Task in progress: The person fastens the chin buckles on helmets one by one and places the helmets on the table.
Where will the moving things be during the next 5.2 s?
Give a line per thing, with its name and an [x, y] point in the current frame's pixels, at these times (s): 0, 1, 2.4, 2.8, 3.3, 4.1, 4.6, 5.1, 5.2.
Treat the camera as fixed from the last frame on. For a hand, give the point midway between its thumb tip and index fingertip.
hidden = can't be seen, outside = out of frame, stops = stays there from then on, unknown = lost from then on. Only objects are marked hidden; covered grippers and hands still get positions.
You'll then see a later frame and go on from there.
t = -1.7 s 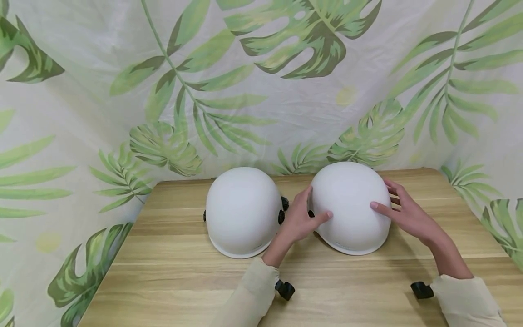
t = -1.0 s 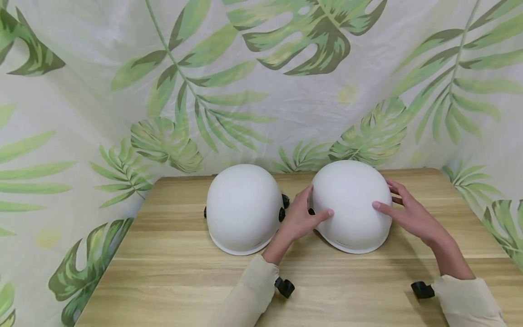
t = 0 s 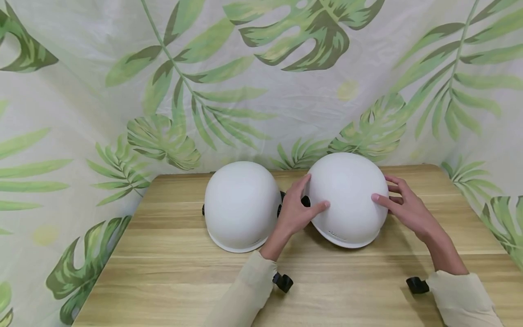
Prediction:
white helmet: [347, 199] [346, 199] [343, 196] [341, 193] [342, 190] stops
left hand: [308, 187] [307, 183] [301, 176] [298, 171] [297, 172] [301, 167] [302, 165] stops

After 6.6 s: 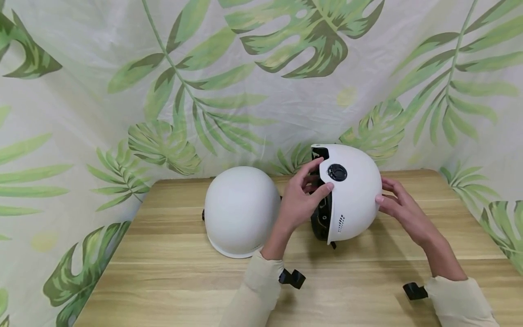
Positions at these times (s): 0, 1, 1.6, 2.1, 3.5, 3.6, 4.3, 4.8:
white helmet: [346, 192] [353, 199] [355, 193] [360, 195] [363, 196] [362, 197] stops
left hand: [317, 171] [314, 173] [307, 179] [310, 192] [309, 195] stops
right hand: [366, 188] [374, 182] [382, 179] [389, 179] [397, 184] [395, 185] [390, 187] [389, 187]

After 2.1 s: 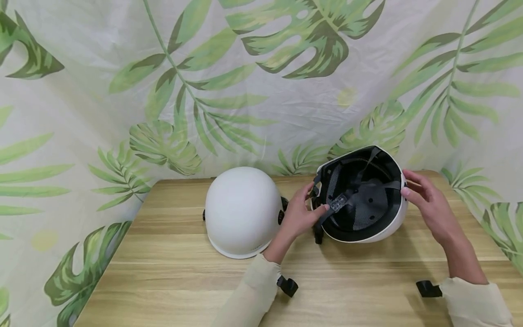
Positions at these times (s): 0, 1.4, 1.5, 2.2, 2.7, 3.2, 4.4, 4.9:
left hand: [310, 192] [309, 196] [309, 196] [308, 195] [306, 195] [294, 185] [297, 181] [297, 178]
right hand: [389, 179] [398, 185] [396, 186] [391, 188] [390, 188] [388, 181] [311, 213] [322, 209]

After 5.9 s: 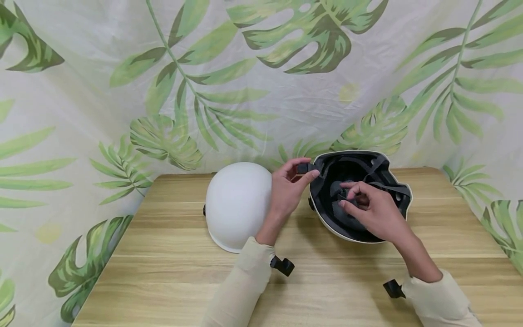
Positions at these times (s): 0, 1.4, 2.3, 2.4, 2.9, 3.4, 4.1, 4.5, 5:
left hand: [304, 166] [321, 180] [320, 181] [320, 182] [321, 185] [323, 188] stops
right hand: [334, 202] [338, 192] [344, 185] [342, 185] [338, 186] [336, 186] stops

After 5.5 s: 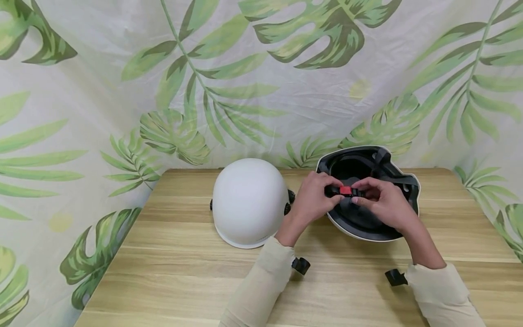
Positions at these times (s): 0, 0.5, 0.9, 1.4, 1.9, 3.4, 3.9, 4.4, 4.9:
white helmet: [366, 193] [366, 193] [367, 192] [370, 196] [370, 192] [364, 194] [360, 195] [359, 194] [353, 194]
left hand: [332, 192] [333, 191] [326, 181] [318, 179] stops
right hand: [341, 194] [340, 196] [362, 183] [398, 181] [401, 185] [387, 195] [383, 198] [382, 200] [376, 203]

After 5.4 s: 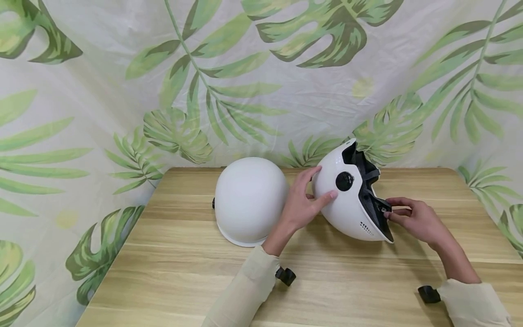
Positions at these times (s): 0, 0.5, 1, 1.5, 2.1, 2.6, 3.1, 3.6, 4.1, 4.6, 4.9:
white helmet: [351, 193] [351, 194] [350, 194] [351, 195] [351, 195] [350, 196] [350, 196] [350, 196] [355, 194] [360, 192] [361, 192]
right hand: [373, 207] [373, 210] [369, 214] [370, 215] [368, 213] [375, 187] [363, 171] [354, 173] [364, 170] [378, 165] [383, 166]

